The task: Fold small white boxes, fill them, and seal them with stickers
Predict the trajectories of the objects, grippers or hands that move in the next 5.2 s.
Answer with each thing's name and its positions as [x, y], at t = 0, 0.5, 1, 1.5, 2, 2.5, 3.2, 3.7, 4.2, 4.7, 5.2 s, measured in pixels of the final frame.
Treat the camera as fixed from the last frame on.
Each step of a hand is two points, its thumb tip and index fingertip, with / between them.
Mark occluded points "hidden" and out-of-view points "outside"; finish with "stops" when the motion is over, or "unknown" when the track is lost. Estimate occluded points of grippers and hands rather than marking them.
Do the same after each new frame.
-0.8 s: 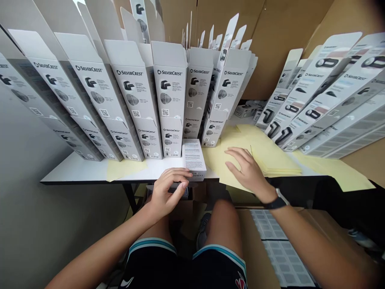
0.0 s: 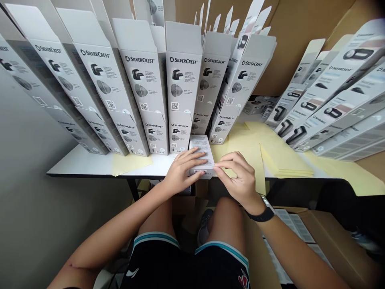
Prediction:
right hand: [217, 166]/[216, 168] [211, 170]/[206, 170] [209, 170]/[207, 170] [207, 164]/[209, 168] [208, 163]/[209, 168] [209, 162]/[208, 166] [210, 169]/[205, 169] [211, 169]/[204, 169] [210, 170]/[203, 171] [208, 172]/[206, 172] [203, 164]/[203, 168]

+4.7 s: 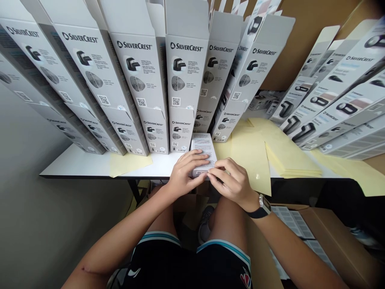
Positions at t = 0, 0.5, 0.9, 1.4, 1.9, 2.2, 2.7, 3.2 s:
left hand: [207, 174]/[210, 163] [207, 174]/[209, 163] [207, 176]/[210, 161] [205, 175]/[207, 162] [204, 172]/[202, 170] [203, 172]/[202, 170] [206, 170]/[196, 148] outside
right hand: [212, 173]/[210, 174] [207, 166]/[207, 170] [205, 169]/[205, 171] [208, 169]/[206, 168] [211, 167]/[207, 162] [214, 170]/[208, 161] [208, 177]/[208, 149] unknown

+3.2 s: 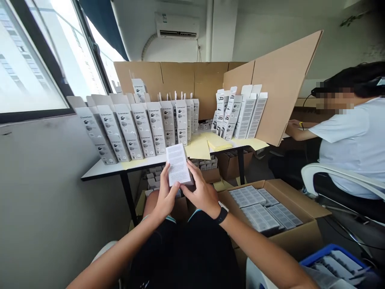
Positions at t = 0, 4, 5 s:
small white SilverCrest box: [182, 116] [189, 94] [177, 193]
left hand: [177, 182]/[168, 164] [187, 197]/[190, 196] [172, 184]/[178, 192]
right hand: [182, 185]/[185, 164] [188, 103]/[198, 98] [181, 188]/[184, 179]

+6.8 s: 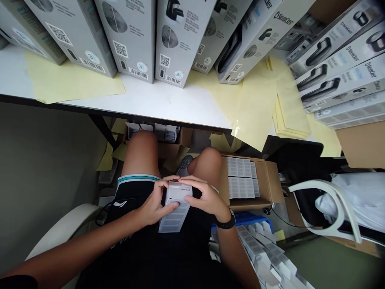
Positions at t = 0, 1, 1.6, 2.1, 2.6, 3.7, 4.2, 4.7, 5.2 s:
yellow sticker sheet: [256, 115] [256, 115] [256, 115] [256, 115] [256, 115] [190, 208] [184, 206] [178, 210] [176, 215]
small white SilverCrest box: [176, 206] [174, 210] [174, 212] [195, 196] hidden [210, 87] stops
left hand: [176, 203]/[172, 187] [177, 197]/[180, 191] [181, 205]/[185, 195] [159, 184]/[166, 172] [177, 191]/[177, 191] [184, 202]/[190, 187] [178, 197]/[182, 188] [174, 187]/[176, 177] [172, 182]/[170, 171]
right hand: [184, 197]/[177, 181] [185, 196]/[177, 186] [183, 207]/[179, 184] [205, 204]/[211, 161] unknown

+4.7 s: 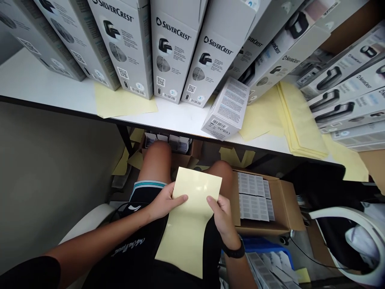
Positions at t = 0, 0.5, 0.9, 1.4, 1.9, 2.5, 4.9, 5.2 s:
yellow sticker sheet: [189, 221] [187, 225] [188, 223] [187, 226] [187, 233] [186, 232] [320, 148] [300, 122]
left hand: [189, 195]/[189, 186] [187, 190]/[184, 179] [186, 190]/[186, 186] [191, 212]/[191, 196] [192, 216]/[191, 210] [190, 209]/[192, 210] [183, 184]/[179, 190] [182, 184]/[178, 191]
right hand: [206, 197]/[203, 205] [201, 200]/[198, 206] [221, 201]/[206, 195] [194, 204]/[195, 200] [193, 216]/[198, 227] [193, 215]/[198, 226] outside [327, 80]/[356, 61]

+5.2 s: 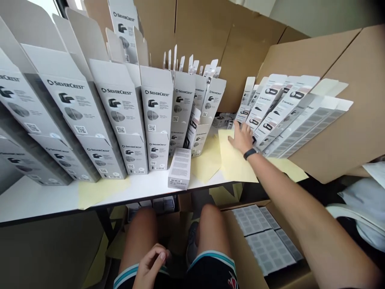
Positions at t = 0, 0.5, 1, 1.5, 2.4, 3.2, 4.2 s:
left hand: [165, 251]/[166, 264] [173, 260]/[173, 271] [174, 255]/[173, 248] [180, 181]/[186, 171] [184, 182]/[182, 166] [181, 182]/[184, 169] [180, 182]/[182, 169]
right hand: [229, 135]/[235, 125] [187, 278]/[181, 265] [193, 250]/[191, 258] [202, 198]/[201, 199] [187, 179]/[181, 179] [182, 179]/[181, 179] [186, 179]/[182, 169]

